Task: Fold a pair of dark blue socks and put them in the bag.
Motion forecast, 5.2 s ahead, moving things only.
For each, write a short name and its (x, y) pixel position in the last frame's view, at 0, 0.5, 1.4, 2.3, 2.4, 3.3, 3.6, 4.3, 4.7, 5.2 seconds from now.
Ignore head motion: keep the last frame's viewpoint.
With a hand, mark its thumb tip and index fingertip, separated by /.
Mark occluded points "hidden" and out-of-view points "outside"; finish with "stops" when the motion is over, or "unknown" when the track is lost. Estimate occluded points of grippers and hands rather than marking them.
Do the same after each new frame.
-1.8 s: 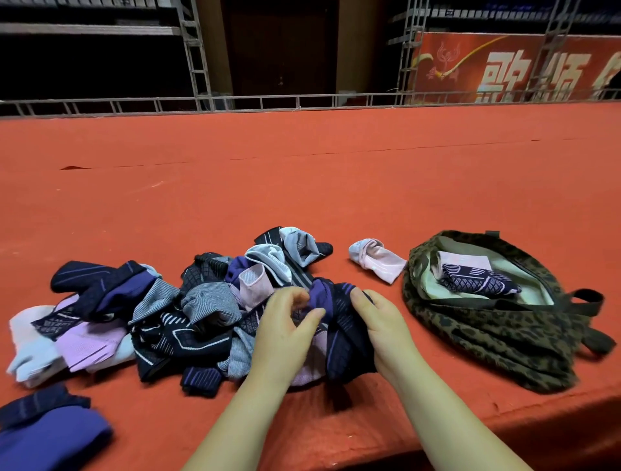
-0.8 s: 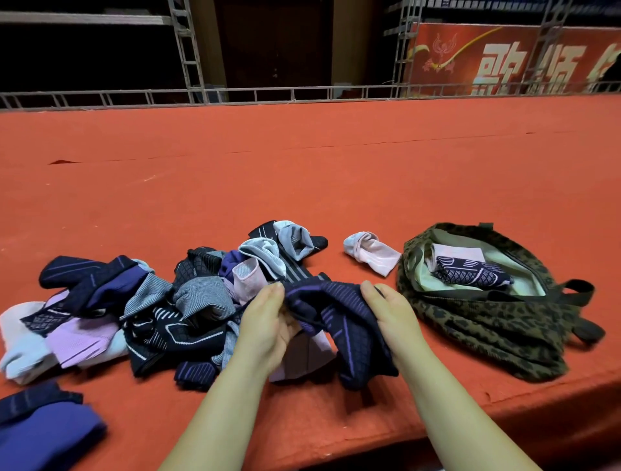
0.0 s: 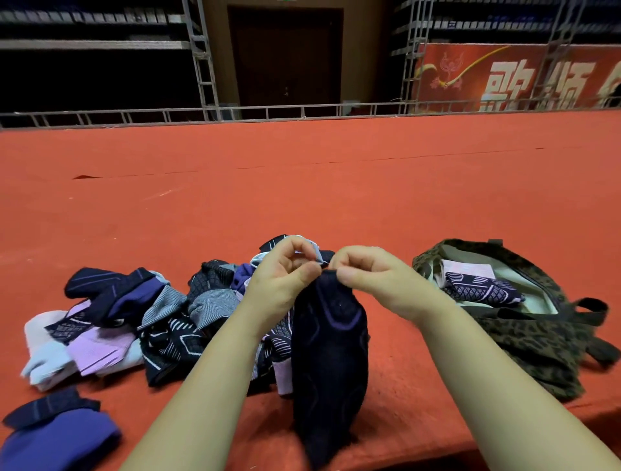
dark blue sock with purple lines: (330, 354) (355, 303) (410, 307) (410, 269) (402, 315) (399, 370) (399, 366) (408, 372) (400, 369) (410, 354)
left hand: (325, 273)/(313, 262) (333, 244)/(336, 255) (367, 260)/(368, 255) (392, 266)/(385, 248) (389, 308)/(394, 293) (385, 346)/(378, 340) (388, 397)/(384, 370) (387, 357)/(381, 356) (383, 348)/(362, 348) (400, 355)/(386, 346)
right hand: (329, 276)/(340, 282) (374, 242)/(379, 253) (390, 233)/(397, 249) (435, 275)/(432, 259) (435, 313)/(435, 310) (404, 340)/(418, 337) (411, 383)/(417, 368) (427, 360)/(429, 358) (418, 352)/(436, 364) (420, 339)/(432, 345)

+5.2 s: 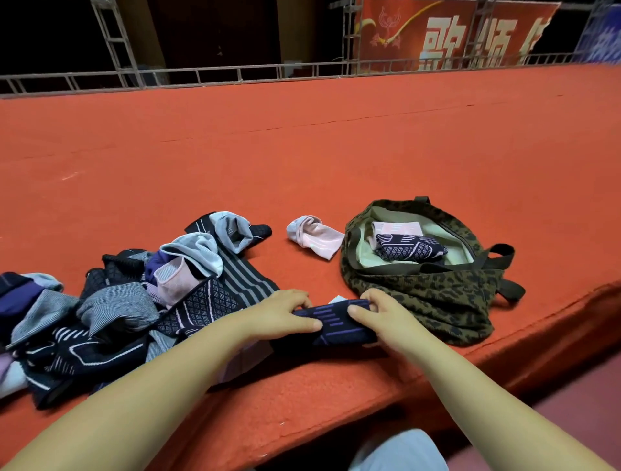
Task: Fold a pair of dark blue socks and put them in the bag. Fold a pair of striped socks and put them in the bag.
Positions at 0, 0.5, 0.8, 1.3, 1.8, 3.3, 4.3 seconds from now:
dark blue sock with purple lines: (335, 324) (399, 248) (423, 241) (414, 266) (417, 264) (422, 265) (422, 265)
black and gray striped sock: (244, 282) (244, 282) (244, 282) (244, 282) (244, 282) (277, 261) (308, 310)
left hand: (325, 327)/(315, 319) (376, 246)/(385, 243) (410, 229)/(408, 230) (401, 262)/(386, 267) (405, 261)/(388, 266) (283, 287)/(280, 250) (329, 326)/(307, 342)
right hand: (346, 307)/(357, 311) (424, 227)/(419, 230) (443, 224)/(440, 241) (433, 252)/(440, 264) (431, 242)/(447, 244) (289, 237)/(283, 239) (345, 259)/(345, 276)

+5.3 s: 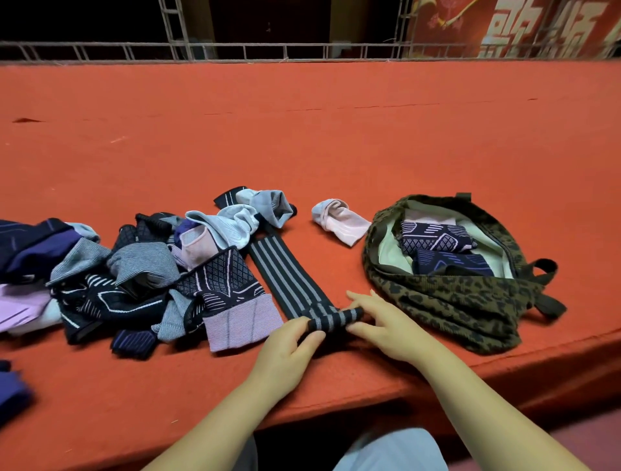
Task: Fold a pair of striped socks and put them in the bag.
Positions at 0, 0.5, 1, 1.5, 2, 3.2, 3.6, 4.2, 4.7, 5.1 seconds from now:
black and gray striped sock: (310, 301) (315, 312) (316, 319) (319, 318) (317, 321) (321, 337) (330, 351) (440, 240) (424, 229) (415, 224)
left hand: (323, 331)/(325, 332) (312, 330)/(291, 292) (333, 355)/(318, 307) (320, 343)/(312, 320) (321, 338)/(310, 303) (316, 323)/(300, 315) (319, 336)/(307, 322) (414, 232)/(416, 234) (435, 207)/(415, 189) (418, 191)/(405, 207)
right hand: (344, 327)/(339, 318) (329, 293)/(335, 295) (330, 336)/(323, 314) (332, 310)/(335, 315) (316, 297)/(330, 301) (321, 308)/(320, 301) (321, 334)/(331, 339) (461, 232)/(451, 240) (438, 212)/(454, 218) (417, 234)/(415, 215)

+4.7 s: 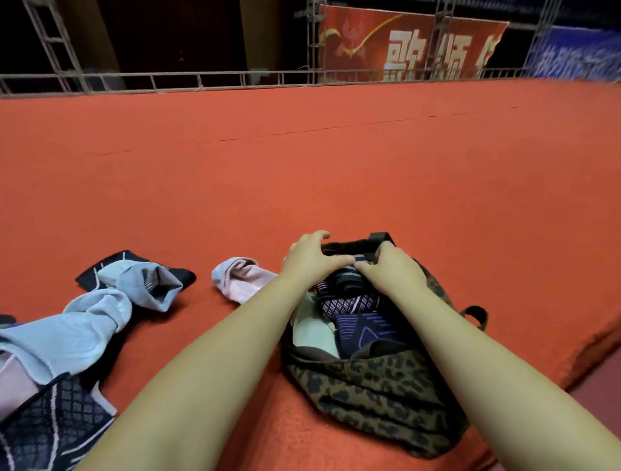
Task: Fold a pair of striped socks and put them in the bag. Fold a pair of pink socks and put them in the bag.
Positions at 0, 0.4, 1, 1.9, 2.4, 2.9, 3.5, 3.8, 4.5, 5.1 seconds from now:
pale pink sock: (241, 279) (241, 279) (245, 285) (200, 312) (217, 331) (203, 326) (229, 310) (216, 325) (210, 386) (227, 365)
left hand: (353, 258)/(330, 235) (332, 238)/(321, 258) (222, 285)/(230, 291) (174, 315)/(164, 307) (187, 323)/(186, 335) (161, 307)/(170, 313) (171, 315)/(138, 278) (165, 306)/(127, 274) (144, 301)/(113, 255) (153, 308)/(143, 320)
right hand: (358, 261)/(376, 264) (338, 292)/(335, 265) (245, 276)/(243, 278) (184, 289)/(175, 304) (202, 303)/(186, 322) (195, 330)/(187, 329) (218, 296)/(217, 300) (192, 307)/(189, 315) (176, 352)/(176, 351) (191, 320)/(188, 317)

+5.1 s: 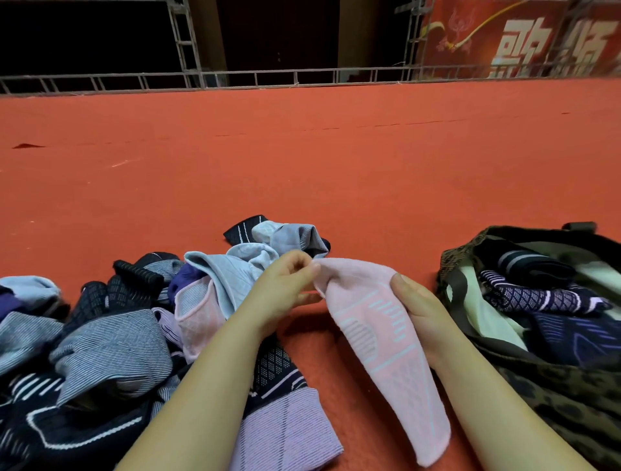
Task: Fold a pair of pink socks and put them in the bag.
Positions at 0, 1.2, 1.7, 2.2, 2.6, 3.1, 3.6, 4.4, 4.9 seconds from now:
pale pink sock: (380, 342) (377, 320) (382, 285) (375, 356) (379, 354) (377, 349) (385, 374) (415, 364) (575, 278)
left hand: (320, 265)/(315, 274) (340, 262)/(344, 267) (355, 263)/(358, 276) (345, 355)/(334, 326) (359, 357)/(371, 349) (387, 397)/(374, 359) (360, 357)/(351, 358) (391, 338)/(389, 344) (576, 269)/(538, 244)
right hand: (390, 279)/(360, 279) (397, 249)/(374, 263) (404, 254)/(398, 252) (392, 321)/(408, 339) (394, 327)/(400, 305) (414, 375)/(406, 369) (407, 337)/(422, 333) (460, 396)/(458, 360) outside

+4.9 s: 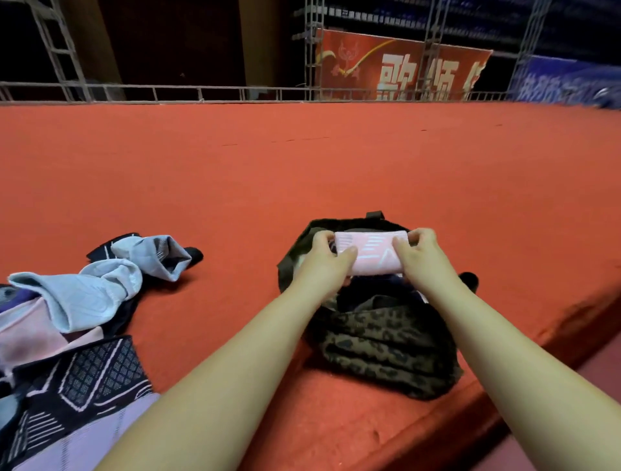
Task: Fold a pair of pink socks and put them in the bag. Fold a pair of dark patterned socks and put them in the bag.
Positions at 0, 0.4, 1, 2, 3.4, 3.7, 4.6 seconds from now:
pale pink sock: (372, 253) (369, 285) (383, 279) stops
dark patterned sock with lilac cuff: (78, 403) (78, 403) (78, 403) (111, 422) (149, 343) (135, 364) (134, 372)
left hand: (350, 244)/(336, 230) (352, 275)/(349, 286) (212, 327)/(219, 329) (52, 399)/(51, 434) (10, 333)/(61, 317) (30, 331)/(65, 318) (81, 345)/(36, 354)
right hand: (396, 235)/(403, 238) (387, 265)/(398, 271) (258, 303)/(264, 288) (119, 327)/(98, 339) (154, 312)/(182, 321) (114, 355)/(127, 349) (104, 341)/(100, 338)

